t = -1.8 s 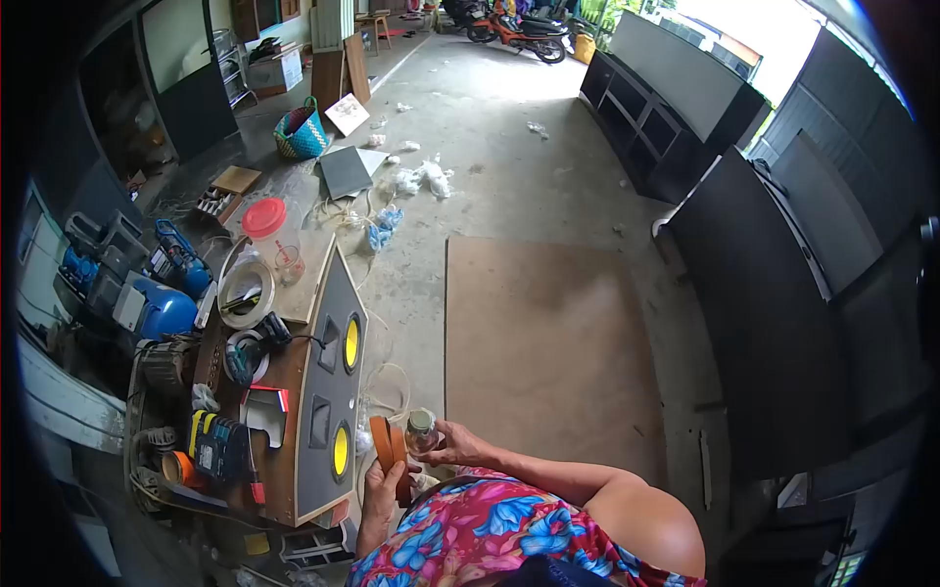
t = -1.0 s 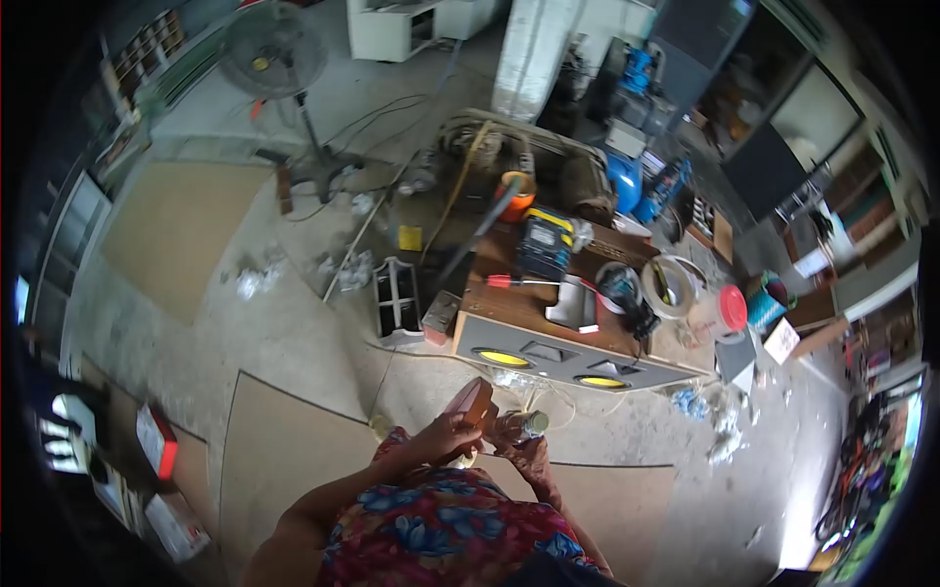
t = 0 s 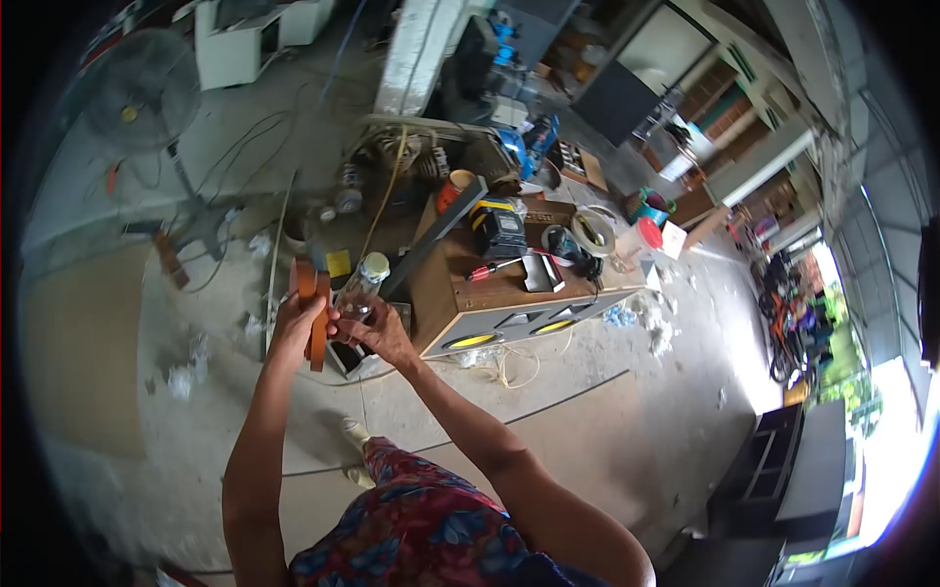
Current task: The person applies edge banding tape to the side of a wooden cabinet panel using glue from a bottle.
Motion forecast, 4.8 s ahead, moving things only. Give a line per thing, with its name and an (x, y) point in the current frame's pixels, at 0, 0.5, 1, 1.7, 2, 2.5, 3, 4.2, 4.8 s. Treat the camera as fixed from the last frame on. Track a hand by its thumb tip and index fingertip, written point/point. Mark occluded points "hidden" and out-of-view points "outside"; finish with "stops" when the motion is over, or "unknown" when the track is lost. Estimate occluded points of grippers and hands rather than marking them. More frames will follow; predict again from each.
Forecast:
clear plastic bottle of amber glue: (363, 288) (340, 189) (241, 169) (65, 233) (49, 245) hidden hidden hidden hidden
orange-brown edge banding strip: (311, 308) (289, 224) (203, 205) (65, 269) (47, 277) hidden hidden hidden hidden
left hand: (323, 294)/(328, 301) (303, 200)/(306, 204) (212, 183)/(219, 184) (63, 246)/(68, 246) (45, 258)/(49, 257) unknown
right hand: (342, 321)/(348, 306) (319, 214)/(327, 212) (222, 192)/(229, 189) (61, 251)/(65, 248) (46, 260)/(50, 258) unknown

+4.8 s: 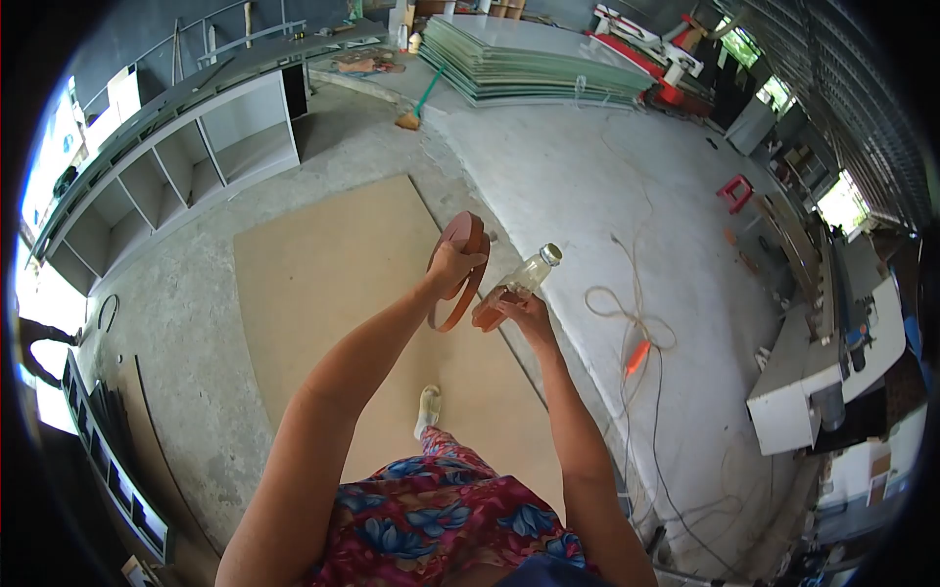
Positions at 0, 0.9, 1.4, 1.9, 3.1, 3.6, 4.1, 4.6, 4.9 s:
clear plastic bottle of amber glue: (514, 289) (356, 100) (351, 65) (351, 38) outside outside outside outside outside
orange-brown edge banding strip: (461, 264) (341, 95) (339, 57) (340, 38) (314, 11) (294, 7) (270, 17) (279, 25) (285, 24)
left hand: (482, 258)/(477, 255) (352, 88)/(351, 90) (351, 54)/(352, 53) (342, 33)/(343, 34) (253, 32)/(253, 34) (242, 30)/(242, 33) (214, 51)/(216, 54) (225, 58)/(226, 60) (232, 58)/(232, 61)
right hand: (501, 304)/(502, 290) (350, 107)/(351, 106) (345, 71)/(346, 69) (347, 43)/(344, 46) outside outside outside outside (303, 1)/outside

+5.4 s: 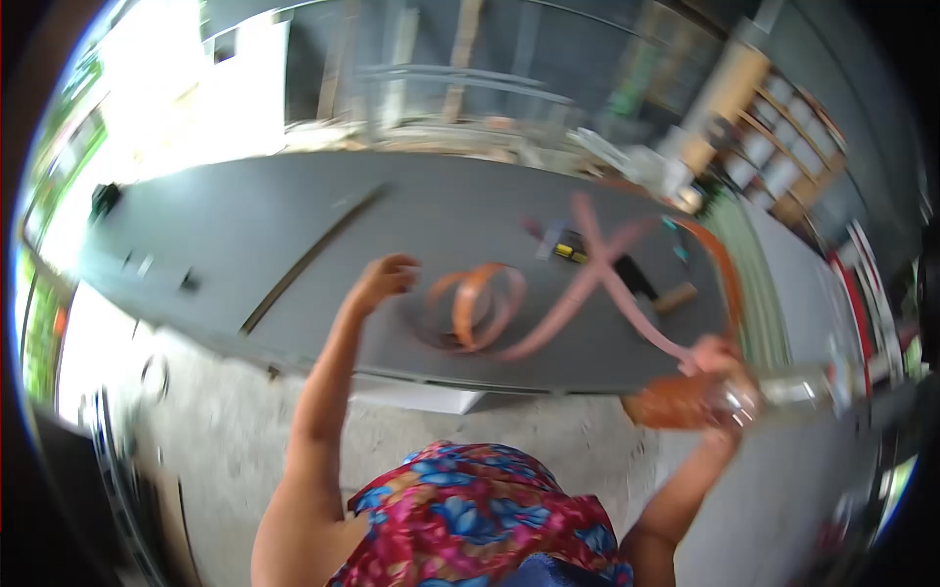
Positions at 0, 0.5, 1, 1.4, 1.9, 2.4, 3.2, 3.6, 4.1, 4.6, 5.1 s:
clear plastic bottle of amber glue: (734, 399) (761, 411) (742, 498) (737, 524) (693, 560) (666, 535) (613, 534) (561, 556) (521, 561) (509, 564) (536, 537)
orange-brown edge banding strip: (551, 323) (556, 367) (614, 402) (663, 474) (619, 530) (599, 508) (448, 546) (313, 526) (241, 492) (195, 537) (342, 561)
left hand: (414, 275)/(417, 266) (438, 357)/(436, 330) (582, 416)/(582, 368) (647, 440)/(631, 440) (627, 489)/(614, 485) (541, 436)/(542, 431) (438, 478)/(445, 456) (318, 452)/(306, 455) unknown
right hand: (707, 429)/(703, 366) (760, 451)/(742, 372) (712, 534)/(701, 476) (708, 563)/(704, 518) (685, 583)/(675, 551) (665, 563)/(653, 521) (611, 565)/(588, 538) outside/(536, 553) outside/(497, 557) outside/(487, 562) (548, 566)/(527, 536)

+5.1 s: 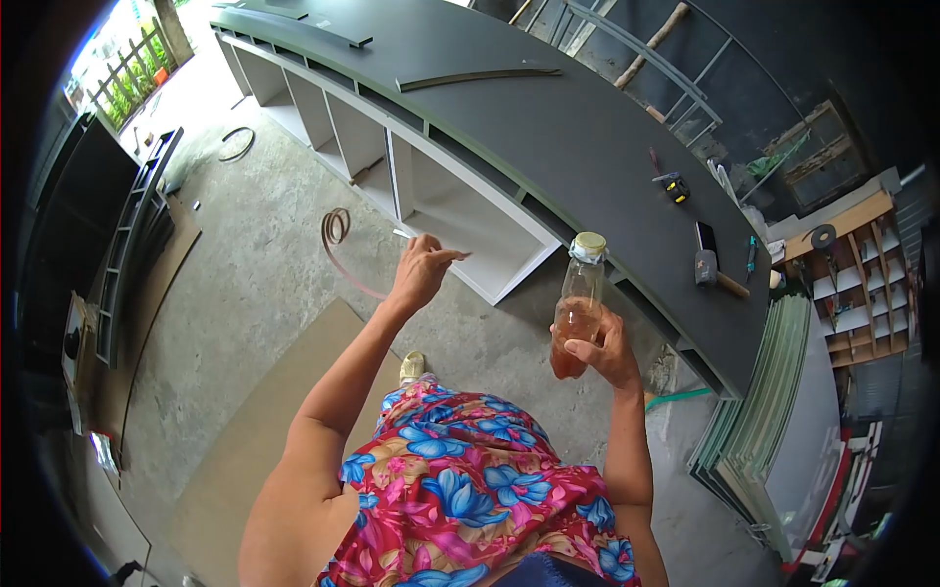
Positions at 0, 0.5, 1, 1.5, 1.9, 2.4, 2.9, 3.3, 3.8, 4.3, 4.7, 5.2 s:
clear plastic bottle of amber glue: (579, 305) (579, 323) (607, 343) (578, 338) (581, 348) (585, 358) (611, 359) (635, 362) (636, 361) (632, 367) (609, 366) (615, 361)
orange-brown edge banding strip: (352, 279) (416, 311) (546, 323) (509, 373) (582, 390) (624, 349) (677, 332) (584, 400) (716, 334) (726, 331) (701, 330) (700, 339)
left hand: (446, 261)/(455, 253) (483, 300)/(492, 299) (559, 288)/(561, 290) (595, 352)/(582, 325) (600, 358)/(601, 331) (621, 347)/(604, 323) (675, 356)/(650, 339) (699, 351)/(672, 345) (691, 357)/(668, 349) (678, 358)/(673, 346) (652, 360)/(639, 362) (663, 351)/(641, 359)
right hand: (572, 346)/(567, 309) (576, 356)/(575, 325) (595, 373)/(596, 343) (560, 371)/(566, 348) (613, 347)/(616, 322) (659, 321)/(641, 320) (689, 329)/(669, 314) (704, 342)/(683, 310) (734, 339)/(705, 308) (782, 329)/(756, 297) (791, 317)/(771, 292) (747, 322)/(734, 307)

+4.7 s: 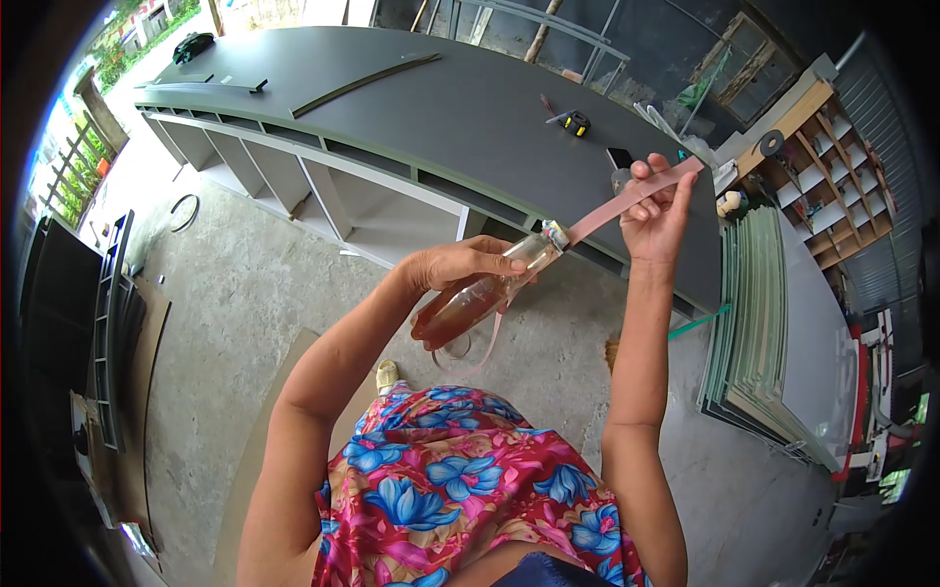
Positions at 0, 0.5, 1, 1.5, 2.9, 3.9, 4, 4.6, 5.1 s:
clear plastic bottle of amber glue: (488, 289) (491, 281) (481, 295) (474, 251) (510, 191) (493, 247) (492, 251) (492, 261) (439, 256)
orange-brown edge banding strip: (587, 225) (582, 231) (592, 229) (586, 212) (577, 216) (430, 212) (427, 201) (394, 264) (318, 267)
left hand: (525, 266)/(529, 280) (536, 254)/(531, 276) (525, 271)/(522, 296) (536, 230)/(518, 253) (551, 193)/(528, 202) (402, 206)/(392, 226) (397, 199)/(386, 207) (401, 163)/(386, 182) (226, 204)/(264, 224)
right hand: (696, 177)/(653, 155) (632, 195)/(611, 184) (708, 164)/(685, 149) (709, 179)/(691, 159) (553, 229)/(509, 206) (524, 233)/(490, 234) (521, 236)/(486, 238) (512, 249)/(486, 252) (449, 245)/(433, 245)

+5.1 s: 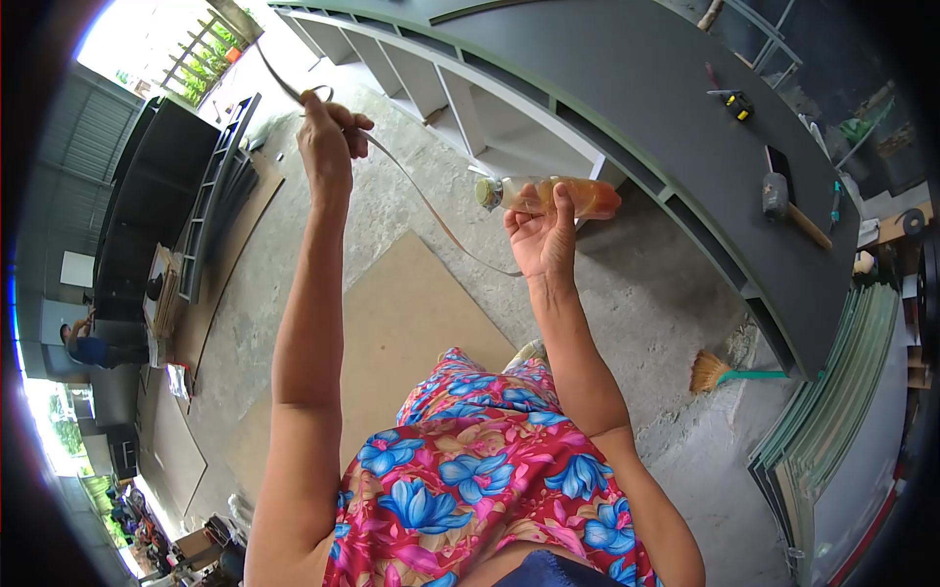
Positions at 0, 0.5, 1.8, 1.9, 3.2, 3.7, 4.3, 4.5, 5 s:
clear plastic bottle of amber glue: (549, 197) (442, 213) (382, 262) (379, 262) (334, 253) (343, 237) (324, 236) (315, 243) (326, 240)
orange-brown edge banding strip: (404, 173) (326, 200) (279, 269) (276, 273) (258, 316) (259, 307) (258, 310) (265, 307) (263, 297)
left hand: (310, 94)/(353, 118) (266, 201)/(298, 194) (241, 283)/(258, 269) (239, 288)/(255, 275) (227, 322)/(228, 318) (226, 343)/(232, 343) (232, 361)/(239, 356) (248, 330)/(261, 320) (244, 318)/(252, 316)
right hand: (563, 188)/(548, 183) (455, 203)/(435, 207) (382, 249)/(369, 258) (377, 251)/(366, 261) (319, 247)/(325, 248) (325, 231)/(335, 232) (310, 227)/(315, 230) (298, 239)/(307, 236) (306, 234)/(318, 227)

